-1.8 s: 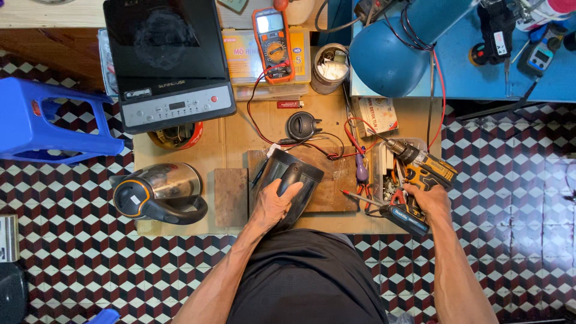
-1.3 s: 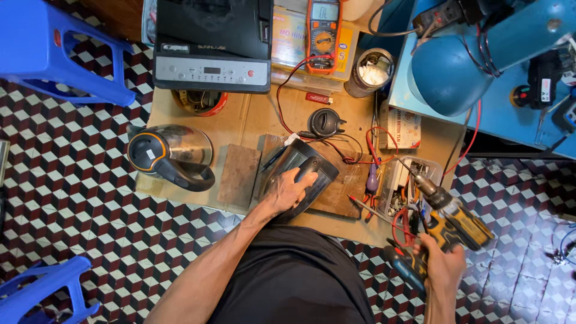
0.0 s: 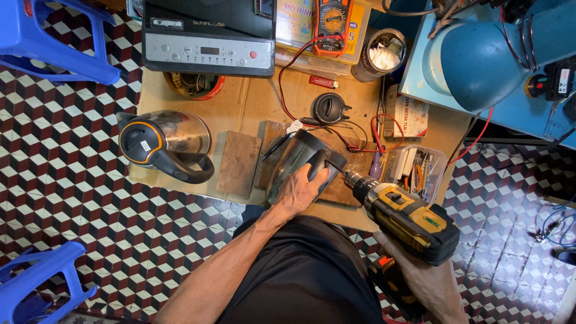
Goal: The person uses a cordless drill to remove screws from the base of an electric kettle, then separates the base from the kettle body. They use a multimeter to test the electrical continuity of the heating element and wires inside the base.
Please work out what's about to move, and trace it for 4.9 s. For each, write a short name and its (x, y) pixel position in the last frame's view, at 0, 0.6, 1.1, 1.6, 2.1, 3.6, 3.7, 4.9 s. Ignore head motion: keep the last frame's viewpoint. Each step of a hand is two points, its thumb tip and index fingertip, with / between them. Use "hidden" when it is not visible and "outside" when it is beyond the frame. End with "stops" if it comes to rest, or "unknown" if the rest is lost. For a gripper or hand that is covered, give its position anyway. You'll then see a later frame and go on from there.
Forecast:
yellow and black cordless drill: (407, 221) (405, 215) (396, 207) (378, 213) (406, 194) (420, 199) (418, 198) (375, 213)
right hand: (381, 240)/(387, 225) (381, 238)/(388, 229) (394, 242)/(396, 229) (395, 242)/(385, 182) (379, 216)/(387, 203) (391, 219)/(403, 214) (388, 219)/(401, 212) (370, 233)/(377, 186)

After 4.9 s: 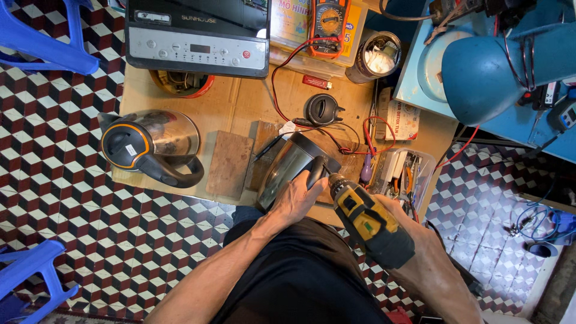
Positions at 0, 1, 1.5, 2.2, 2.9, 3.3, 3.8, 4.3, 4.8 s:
steel electric kettle with black handle: (292, 170) (296, 170) (294, 171) (292, 169) (306, 156) (315, 149) (318, 167) stops
yellow and black cordless drill: (373, 225) (373, 217) (365, 216) (363, 210) (468, 271) (432, 272) (410, 256) (413, 247) (412, 238)
black round kettle base cover: (316, 151) (318, 151) (316, 151) (316, 150) (327, 134) (327, 138) (330, 166) (323, 165) (323, 164)
left hand: (326, 179)/(311, 186) (324, 189)/(327, 183) (321, 188)/(322, 185) (315, 186)/(316, 183) (309, 201)/(308, 193) (301, 200)/(302, 181) (293, 210)/(283, 202) (316, 194)/(298, 129) (315, 196)/(297, 129)
right hand: (366, 244)/(374, 195) (365, 239)/(369, 190) (364, 240)/(368, 189) (373, 241)/(365, 171) (422, 278)/(443, 257) (389, 268)/(401, 257) (374, 262)/(389, 245) (375, 253)/(390, 240) (376, 247)/(387, 236)

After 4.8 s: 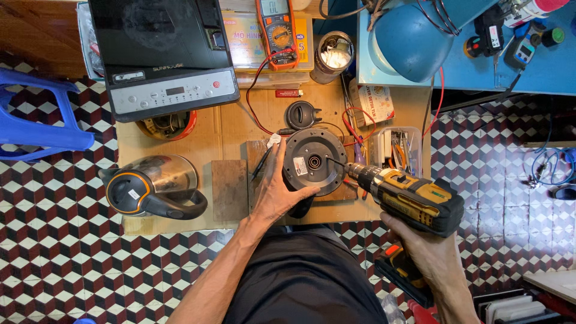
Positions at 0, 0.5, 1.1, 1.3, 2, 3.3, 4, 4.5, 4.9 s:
steel electric kettle with black handle: (310, 168) (310, 168) (309, 168) (314, 169) (329, 178) (312, 182) (307, 163) (313, 177) (313, 175)
yellow and black cordless drill: (415, 200) (416, 192) (386, 156) (386, 165) (462, 190) (485, 201) (424, 200) (425, 197) (407, 200)
black round kettle base cover: (315, 162) (315, 163) (314, 162) (319, 168) (334, 179) (318, 200) (313, 161) (316, 175) (316, 173)
left hand: (317, 192)/(282, 138) (319, 193)/(284, 140) (317, 192)/(281, 141) (308, 182)/(282, 141) (315, 178)/(300, 167) (290, 155)/(294, 163) (258, 172)/(265, 173) (309, 180)/(277, 155) (307, 181)/(278, 155)
right hand: (385, 219)/(393, 207) (386, 212)/(392, 191) (379, 185)/(376, 156) (382, 191)/(373, 161) (435, 212)/(431, 206) (453, 210)/(450, 203) (405, 220)/(406, 210) (407, 220)/(403, 200) (391, 225)/(389, 211)

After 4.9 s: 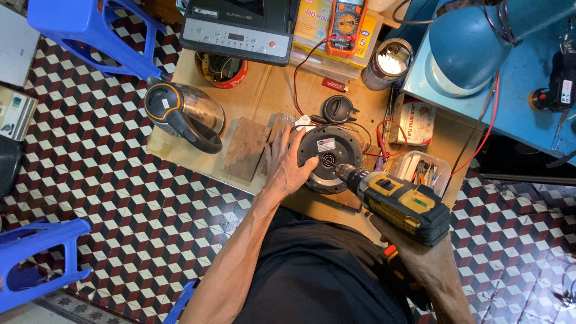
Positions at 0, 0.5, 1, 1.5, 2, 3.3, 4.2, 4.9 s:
steel electric kettle with black handle: (325, 160) (324, 160) (323, 160) (324, 158) (323, 159) (320, 158) (320, 160) (313, 163)
yellow and black cordless drill: (402, 204) (392, 200) (384, 183) (391, 194) (384, 192) (377, 175) (415, 206) (372, 189)
black round kettle base cover: (328, 159) (328, 159) (328, 159) (327, 157) (327, 158) (323, 157) (324, 160) (316, 163)
left hand: (317, 163)/(301, 128) (316, 162)/(301, 128) (317, 165)/(301, 128) (317, 164)/(301, 126) (319, 164)/(301, 127) (318, 161)/(311, 152) (318, 156)/(309, 154) (312, 157)/(303, 154)
right hand: (376, 221)/(381, 212) (367, 218)/(370, 202) (368, 206)/(364, 185) (377, 219)/(375, 207) (372, 219)/(367, 199) (352, 199)/(352, 177) (386, 224)/(392, 219) (353, 206)/(346, 177)

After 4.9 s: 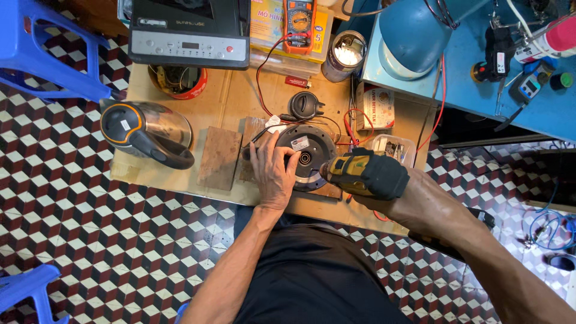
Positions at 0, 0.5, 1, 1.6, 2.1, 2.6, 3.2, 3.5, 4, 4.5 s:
steel electric kettle with black handle: (301, 158) (297, 146) (299, 142) (300, 140) (299, 140) (297, 139) (295, 136) (301, 140) (302, 141) (296, 143)
yellow and black cordless drill: (369, 175) (366, 181) (366, 197) (378, 175) (380, 178) (374, 168) (364, 143) (371, 146) (371, 146) (395, 177)
black round kettle base cover: (305, 158) (302, 146) (306, 143) (305, 141) (304, 141) (302, 141) (300, 137) (304, 140) stops
left hand: (300, 153)/(290, 151) (310, 163)/(312, 151) (313, 160)/(316, 154) (312, 157)/(311, 152) (312, 157)/(311, 151) (310, 156)/(309, 151) (308, 149)/(306, 144) (289, 117)/(292, 120) (307, 129)/(308, 125) (316, 135)/(313, 133)
right hand: (354, 194)/(342, 167) (342, 199)/(351, 190) (340, 209)/(352, 197) (344, 182)/(357, 178) (343, 185)/(357, 188) (339, 176)/(353, 166) (334, 157)/(342, 146) (339, 159)/(345, 146) (337, 157)/(345, 148) (357, 188)/(371, 178)

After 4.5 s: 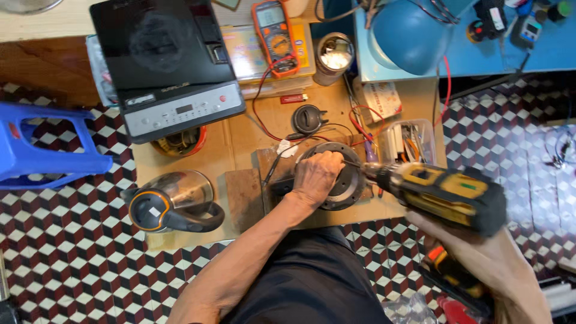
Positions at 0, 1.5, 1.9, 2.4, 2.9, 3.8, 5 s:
steel electric kettle with black handle: (324, 176) (336, 185) (360, 186) (296, 137) (277, 146) (320, 189) (332, 179)
yellow and black cordless drill: (445, 196) (451, 172) (447, 143) (437, 139) stops
black round kettle base cover: (332, 176) (348, 185) (371, 184) (282, 109) (257, 118) (333, 165) (385, 155)
left hand: (341, 163)/(337, 162) (365, 220)/(354, 157) (386, 209)/(373, 158) (295, 185)/(289, 168) (242, 157)/(243, 161) (329, 185)/(316, 174) (332, 208)/(327, 189)
right hand: (412, 218)/(419, 201) (441, 169)/(433, 162) (434, 150)/(425, 153) (319, 166)/(310, 148) (297, 149)/(308, 136) (337, 169)/(337, 159) (398, 163)/(400, 152)

